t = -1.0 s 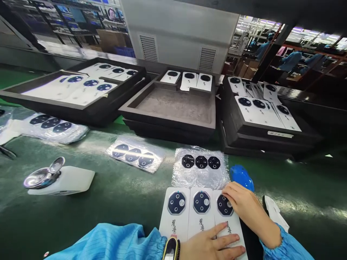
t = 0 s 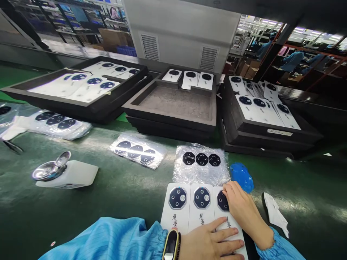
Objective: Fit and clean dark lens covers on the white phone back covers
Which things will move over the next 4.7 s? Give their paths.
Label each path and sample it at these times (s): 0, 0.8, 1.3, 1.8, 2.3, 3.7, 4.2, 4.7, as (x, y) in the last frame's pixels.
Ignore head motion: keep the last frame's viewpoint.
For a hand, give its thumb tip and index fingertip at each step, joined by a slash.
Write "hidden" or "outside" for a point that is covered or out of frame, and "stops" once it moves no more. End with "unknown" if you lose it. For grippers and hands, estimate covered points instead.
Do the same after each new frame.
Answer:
blue protective film: (222, 201) (223, 203) (249, 214) (244, 183) (250, 190) (254, 201) stops
left hand: outside/(238, 255) outside/(237, 255) outside/(241, 258) outside outside outside stops
right hand: (228, 188)/(223, 196) (234, 202)/(227, 210) (259, 214)/(255, 221) (250, 175)/(249, 182) (255, 176)/(251, 181) (247, 196)/(252, 187) (249, 196)/(253, 185) (251, 199)/(251, 186)

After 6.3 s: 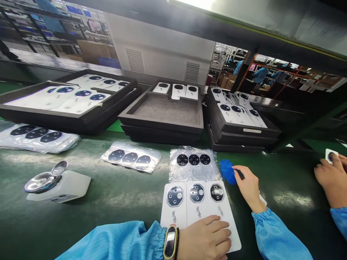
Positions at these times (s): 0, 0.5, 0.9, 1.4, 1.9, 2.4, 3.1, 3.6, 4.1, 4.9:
blue protective film: (197, 193) (197, 193) (197, 193) (197, 193) (197, 193) (195, 194) (194, 194) (194, 194) (202, 204) (229, 174)
left hand: (230, 257)/(227, 243) (230, 258)/(229, 244) (231, 259)/(230, 244) (217, 251)/(221, 229) (211, 236)/(217, 225) (214, 245)/(218, 223) (213, 239)/(217, 223) (214, 241)/(218, 223) (215, 250)/(218, 223) (215, 250)/(219, 225)
right hand: (235, 169)/(229, 169) (237, 174)/(227, 172) (241, 174)/(231, 170) (213, 181)/(209, 185) (198, 179)/(196, 188) (198, 180)/(196, 187) (201, 181)/(195, 190) (203, 194)/(197, 199) (213, 200)/(211, 209) (233, 169)/(234, 173)

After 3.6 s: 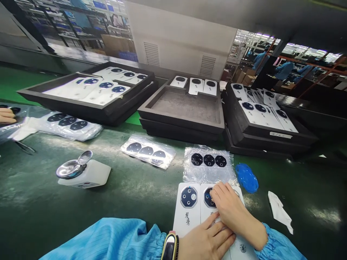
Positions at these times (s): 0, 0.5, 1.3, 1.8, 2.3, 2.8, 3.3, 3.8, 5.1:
blue protective film: (209, 198) (219, 211) (249, 182) (251, 181) hidden hidden hidden hidden hidden
left hand: (232, 254)/(235, 233) outside/(235, 234) outside/(237, 237) outside/(236, 237) (226, 258)/(232, 248) (218, 256)/(224, 244) (219, 257)/(223, 242) outside/(227, 244) outside/(222, 242)
right hand: (219, 199)/(212, 203) (231, 208)/(229, 219) (255, 176)/(255, 180) (261, 175)/(257, 179) (201, 184)/(198, 187) (191, 185)/(188, 190) (290, 162)/(283, 163) (281, 166)/(287, 177) (193, 185)/(190, 190)

